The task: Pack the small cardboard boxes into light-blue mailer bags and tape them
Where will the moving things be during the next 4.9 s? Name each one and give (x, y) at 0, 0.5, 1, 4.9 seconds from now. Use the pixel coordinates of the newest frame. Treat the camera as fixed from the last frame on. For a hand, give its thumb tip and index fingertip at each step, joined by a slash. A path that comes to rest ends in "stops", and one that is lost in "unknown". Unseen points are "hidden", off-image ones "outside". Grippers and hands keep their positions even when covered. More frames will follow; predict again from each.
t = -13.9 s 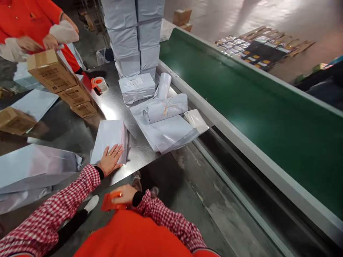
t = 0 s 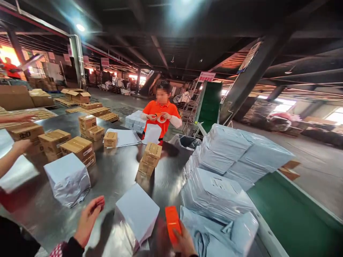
orange tape dispenser: (173, 223) outside outside outside
box in light-blue mailer bag: (137, 213) (137, 213) (137, 213) (131, 207)
left hand: (103, 205)/(104, 200) (153, 246)/(158, 254) (146, 228)/(141, 244) (144, 238)/(146, 220)

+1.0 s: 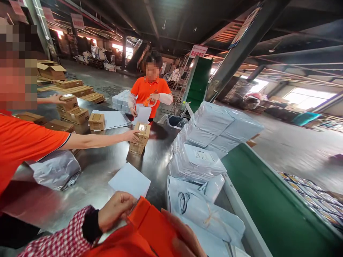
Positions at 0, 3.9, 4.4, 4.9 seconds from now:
orange tape dispenser: (153, 225) (142, 233) (123, 237) (100, 241)
box in light-blue mailer bag: (130, 183) (125, 181) (122, 175) (122, 175)
left hand: (140, 199)/(136, 211) (138, 203)/(140, 189) (139, 188)/(141, 179) (139, 188)/(141, 178)
right hand: (167, 240)/(158, 209) (147, 219)/(140, 222) unknown

